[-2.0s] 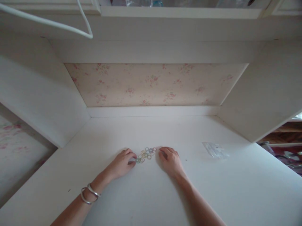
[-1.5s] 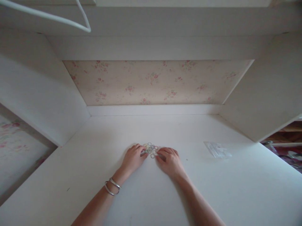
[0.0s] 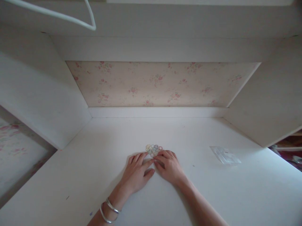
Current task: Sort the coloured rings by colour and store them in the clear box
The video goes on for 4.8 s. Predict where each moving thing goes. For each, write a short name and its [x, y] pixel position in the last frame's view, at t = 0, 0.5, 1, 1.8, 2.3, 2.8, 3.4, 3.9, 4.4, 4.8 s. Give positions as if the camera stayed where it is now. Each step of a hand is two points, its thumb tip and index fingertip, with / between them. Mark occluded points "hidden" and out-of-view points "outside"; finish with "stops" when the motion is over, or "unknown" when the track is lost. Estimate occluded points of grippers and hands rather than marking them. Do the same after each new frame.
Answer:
pink ring: hidden hidden hidden [152, 161] [144, 165] [142, 169] stops
pink ring: hidden hidden hidden hidden [155, 157] [155, 157] [155, 158] [152, 161] [148, 165] [145, 168]
left hand: [153, 171]/[155, 160] [152, 170]/[154, 160] [152, 170]/[154, 160] [152, 163]/[153, 165] [142, 162]/[144, 167] [142, 166]/[140, 171] [141, 166]/[141, 169] stops
right hand: [157, 162]/[153, 159] [158, 160]/[153, 154] [159, 157]/[156, 158] [156, 161]/[155, 164] [164, 156]/[161, 158] [162, 160]/[160, 163] [160, 162]/[155, 160] [159, 162]/[158, 164] [155, 165]/[153, 166] [150, 167]/[146, 169]

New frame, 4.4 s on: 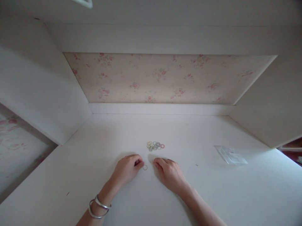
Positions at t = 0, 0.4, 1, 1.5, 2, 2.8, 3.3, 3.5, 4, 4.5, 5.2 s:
pink ring: [162, 146] [162, 146] [162, 147] [163, 148] [164, 146] [146, 165] [145, 167] hidden hidden hidden hidden
left hand: [142, 162]/[142, 166] [142, 162]/[141, 165] [142, 162]/[142, 165] [142, 162]/[142, 165] [142, 162]/[142, 165] [142, 161]/[142, 165] [145, 158]/[144, 162] [156, 156]/[157, 158] [161, 148]/[160, 150] [157, 147]/[160, 147] [143, 168]/[147, 170]
right hand: [157, 163]/[154, 165] [151, 166]/[147, 168] [165, 149]/[162, 148] [168, 147]/[165, 148] [168, 148]/[163, 146] [152, 166]/[148, 167] [165, 157]/[160, 157] [184, 145]/[180, 144] [182, 144]/[178, 143] [179, 144]/[176, 144] [176, 146]/[174, 145]

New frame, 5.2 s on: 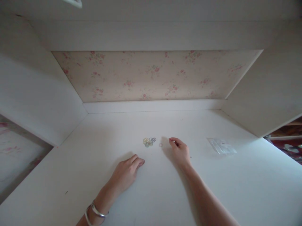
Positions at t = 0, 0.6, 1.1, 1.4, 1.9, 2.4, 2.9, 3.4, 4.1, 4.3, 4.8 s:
pink ring: [161, 145] [161, 145] [160, 145] [160, 146] [154, 151] [147, 157] [139, 164] [141, 162] hidden hidden hidden
yellow ring: hidden hidden hidden hidden hidden hidden hidden hidden hidden [144, 138] [152, 155]
left hand: [139, 163]/[143, 165] [140, 165]/[145, 162] [140, 164]/[143, 164] [140, 165]/[143, 165] [140, 164]/[142, 165] [139, 164]/[143, 164] [134, 159]/[136, 162] stops
right hand: [171, 140]/[169, 140] [166, 146]/[162, 145] [164, 147]/[160, 147] [163, 148]/[160, 148] [163, 149]/[161, 151] [151, 157]/[148, 158] [143, 167]/[140, 168] [153, 153]/[151, 154] [146, 138]/[146, 140] [146, 136]/[146, 139] [156, 152]/[153, 155]

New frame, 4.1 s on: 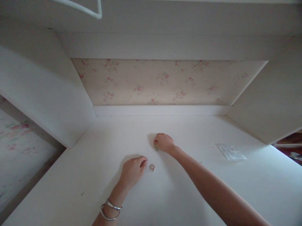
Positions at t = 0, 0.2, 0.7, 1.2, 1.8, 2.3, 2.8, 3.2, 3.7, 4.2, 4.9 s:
yellow ring: hidden [154, 142] [165, 159] [165, 167] [166, 167] [166, 167] [166, 167] [166, 167] hidden hidden hidden
yellow ring: hidden hidden hidden hidden hidden [154, 145] [159, 160] [165, 170] [165, 168] stops
left hand: [146, 161]/[147, 163] [146, 162]/[146, 163] [146, 161]/[147, 164] [146, 161]/[147, 163] [155, 142]/[155, 143] [154, 144]/[152, 145] [159, 157]/[157, 161] [165, 162]/[165, 165] [149, 152]/[148, 154] stops
right hand: [156, 142]/[155, 144] [157, 140]/[156, 143] [168, 156]/[166, 159] [168, 162]/[165, 166] [179, 156]/[175, 158] [178, 157]/[173, 159] [176, 158]/[173, 159] [177, 158]/[173, 160] [168, 168]/[165, 165] [167, 167]/[166, 171] [172, 166]/[169, 168]

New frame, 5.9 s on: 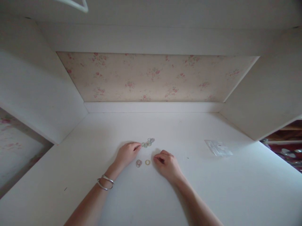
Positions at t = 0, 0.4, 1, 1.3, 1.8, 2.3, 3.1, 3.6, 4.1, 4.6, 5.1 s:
yellow ring: [143, 145] [141, 146] [143, 156] [145, 159] [147, 164] [147, 164] hidden hidden hidden hidden hidden
yellow ring: hidden hidden hidden hidden hidden hidden [146, 144] [152, 155] [147, 163] [146, 163] hidden
left hand: [140, 147]/[142, 148] [140, 149]/[140, 150] [144, 154]/[144, 157] [149, 163]/[148, 167] [135, 147]/[135, 149] [134, 145]/[134, 147] [135, 145]/[135, 147] [134, 146]/[135, 147] [135, 146]/[135, 147] [135, 146]/[135, 148] [143, 142]/[143, 143]
right hand: [157, 158]/[153, 161] [157, 158]/[153, 161] [157, 158]/[153, 161] [156, 158]/[153, 162] [156, 158]/[153, 161] [155, 151]/[152, 153] [149, 143]/[148, 145] [155, 153]/[151, 156] [153, 166]/[147, 162] [158, 159]/[154, 158] [163, 153]/[160, 154]

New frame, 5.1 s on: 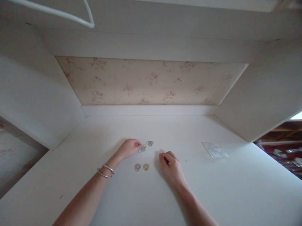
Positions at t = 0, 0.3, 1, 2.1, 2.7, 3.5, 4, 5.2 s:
yellow ring: [144, 146] [144, 145] [146, 142] [147, 167] [146, 167] hidden hidden hidden
left hand: [142, 146]/[142, 147] [144, 144]/[142, 143] [146, 142]/[146, 143] [148, 164]/[147, 167] [129, 147]/[122, 156] stops
right hand: [162, 156]/[158, 157] [163, 156]/[159, 156] [164, 155]/[160, 157] [164, 156]/[160, 157] [163, 156]/[159, 159] [157, 161]/[154, 162] stops

